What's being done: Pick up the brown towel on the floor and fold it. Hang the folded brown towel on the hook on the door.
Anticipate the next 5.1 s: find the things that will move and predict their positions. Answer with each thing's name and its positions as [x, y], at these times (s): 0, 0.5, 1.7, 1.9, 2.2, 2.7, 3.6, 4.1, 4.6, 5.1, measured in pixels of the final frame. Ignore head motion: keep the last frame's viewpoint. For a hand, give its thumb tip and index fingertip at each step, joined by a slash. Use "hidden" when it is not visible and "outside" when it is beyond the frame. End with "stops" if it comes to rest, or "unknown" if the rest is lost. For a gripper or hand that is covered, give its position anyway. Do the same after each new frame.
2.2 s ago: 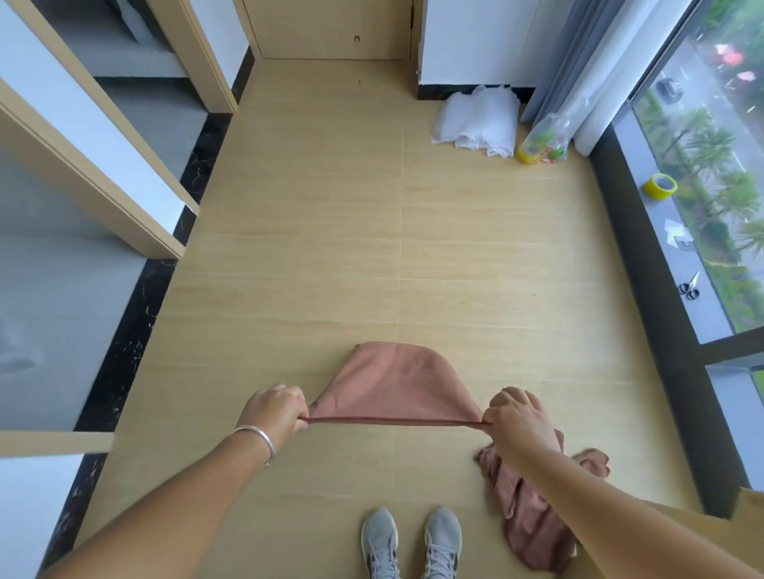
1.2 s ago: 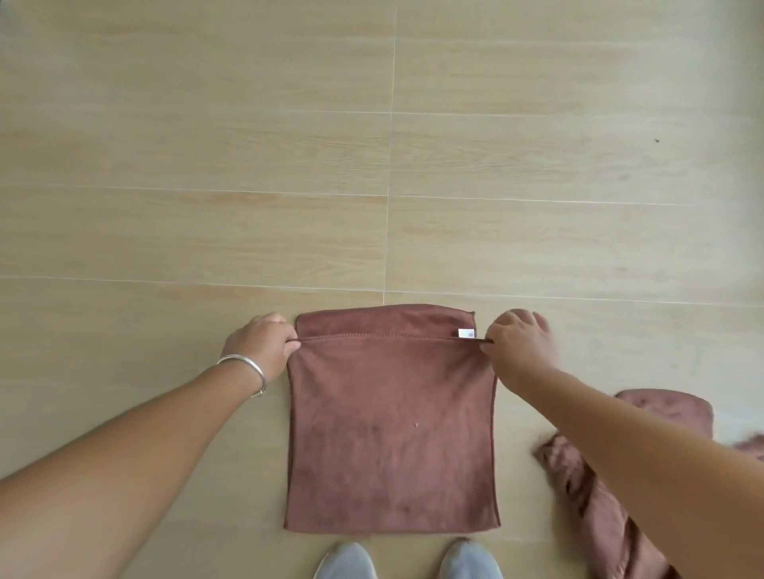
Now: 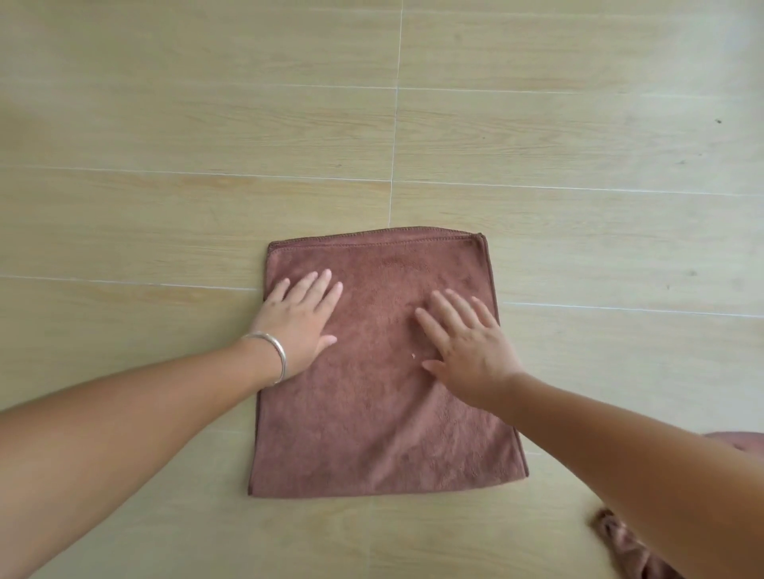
left hand: [339, 334]/[337, 277] [296, 514]/[317, 440] unknown
right hand: [419, 359]/[419, 305] [469, 508]/[447, 444] unknown

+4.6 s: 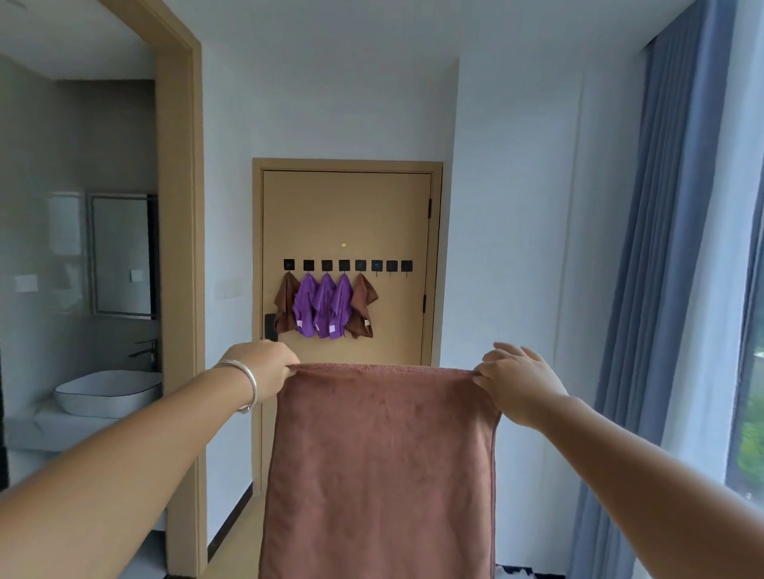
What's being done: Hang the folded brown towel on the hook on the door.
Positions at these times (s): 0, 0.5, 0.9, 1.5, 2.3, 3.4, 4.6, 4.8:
brown towel: [382, 475] [360, 396] [369, 365] [373, 340] [367, 313] [373, 295] stops
left hand: [290, 360]/[279, 380] [298, 330]/[293, 343] [321, 312]/[317, 321] [333, 303]/[330, 310] [340, 282]/[339, 289] [356, 271]/[365, 268] [372, 278]/[371, 279] [391, 275]/[392, 268]
right hand: [481, 376]/[468, 373] [426, 341]/[425, 346] [415, 315]/[415, 319] [408, 303]/[412, 309] [397, 282]/[398, 286] [389, 270]/[386, 269] [395, 284]/[393, 281] [404, 281]/[405, 276]

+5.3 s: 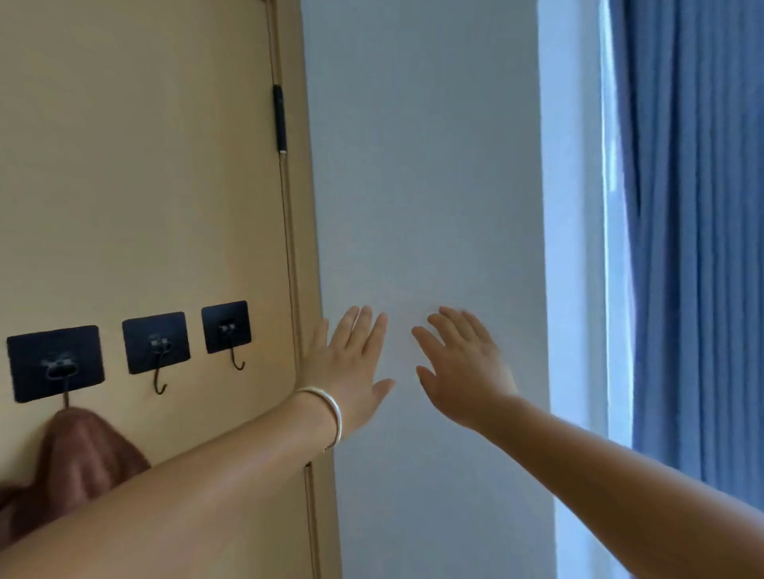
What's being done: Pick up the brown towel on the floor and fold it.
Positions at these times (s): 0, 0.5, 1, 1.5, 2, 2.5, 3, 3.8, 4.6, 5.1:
left hand: [395, 369]/[380, 306] outside/[752, 354] unknown
right hand: [416, 368]/[417, 328] outside unknown

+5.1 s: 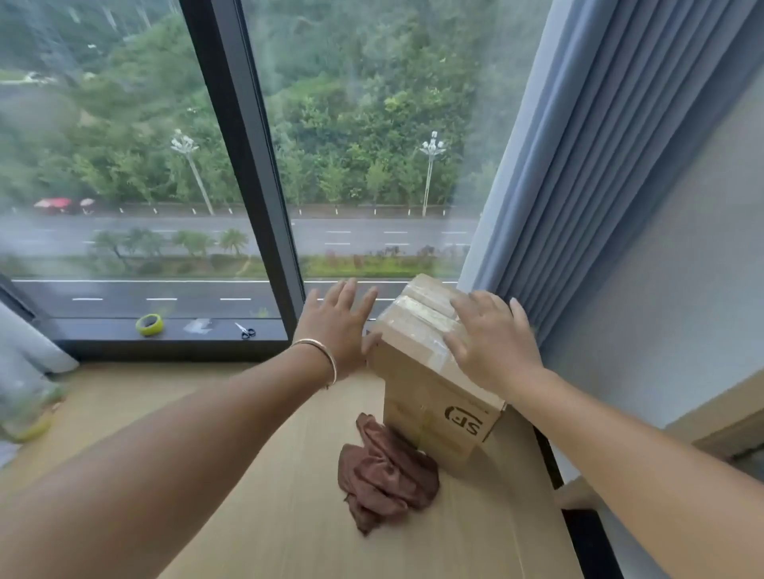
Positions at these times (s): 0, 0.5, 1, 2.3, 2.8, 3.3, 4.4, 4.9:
brown towel: [392, 468] [392, 468] [392, 468] [314, 469] [249, 568] outside [245, 570] [101, 573]
left hand: [383, 326]/[375, 280] [337, 434]/[330, 409] [350, 480]/[344, 467] [278, 515]/[277, 509] outside outside/[222, 574] outside outside
right hand: [446, 330]/[453, 298] [384, 427]/[389, 406] [380, 477]/[380, 462] [318, 496]/[316, 494] [277, 568]/[275, 562] [277, 546]/[278, 540] [266, 519]/[266, 526] [121, 500]/[134, 497]

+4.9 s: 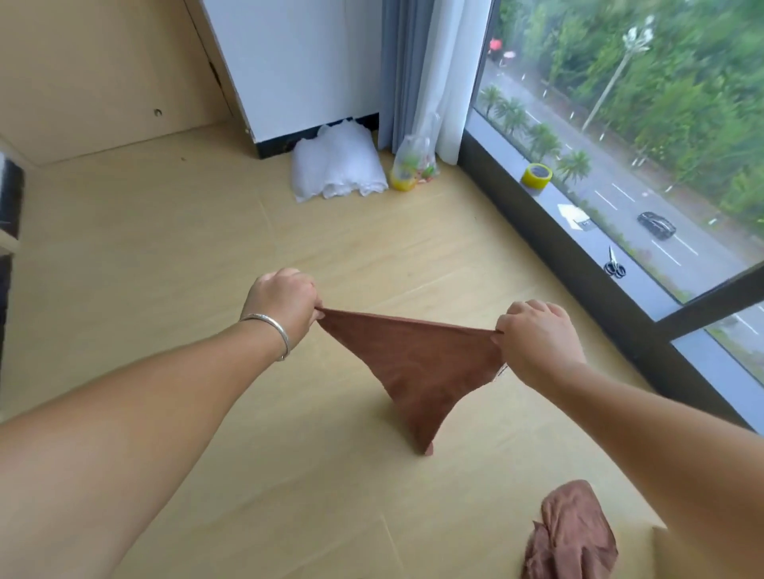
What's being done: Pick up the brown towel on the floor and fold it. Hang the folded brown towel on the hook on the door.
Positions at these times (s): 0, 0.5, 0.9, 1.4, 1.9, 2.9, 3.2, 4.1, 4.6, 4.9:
brown towel: [420, 364] [357, 391] [378, 521] [386, 546] [387, 516] [375, 469] [375, 466] [381, 524] [379, 521] [278, 483]
left hand: [324, 303]/[322, 305] [259, 400]/[258, 399] outside [323, 562]/[323, 562] [324, 454]/[323, 448] [371, 497]/[365, 466] [362, 548]/[358, 522] [322, 524]/[324, 504] [229, 495]/[244, 454] outside
right hand: [493, 328]/[498, 336] [440, 396]/[442, 396] [478, 557]/[478, 544] [455, 519]/[451, 521] [413, 428]/[408, 422] [398, 502]/[387, 477] [424, 526]/[412, 504] [437, 493]/[425, 469] [467, 446]/[453, 426] [576, 152]/[519, 173]

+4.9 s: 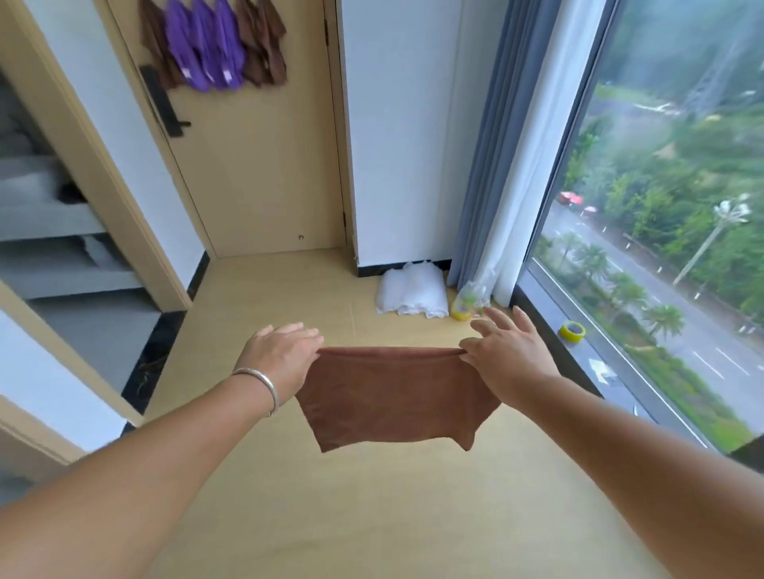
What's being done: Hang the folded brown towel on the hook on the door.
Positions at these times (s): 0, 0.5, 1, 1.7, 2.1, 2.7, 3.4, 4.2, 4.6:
brown towel: [394, 394] [294, 248] [140, 211] [184, 117] [219, 89] [236, 64] [267, 55] [279, 43] [278, 28]
left hand: [314, 348]/[321, 341] [133, 91]/[129, 128] outside outside/[46, 10] outside/[131, 3] outside outside/[226, 6] outside/[247, 3] outside
right hand: [459, 349]/[458, 348] [398, 110]/[392, 118] outside/[241, 3] outside/[238, 5] outside/[276, 13] outside/[280, 5] [291, 2]/[296, 9] [301, 1]/[304, 5] outside

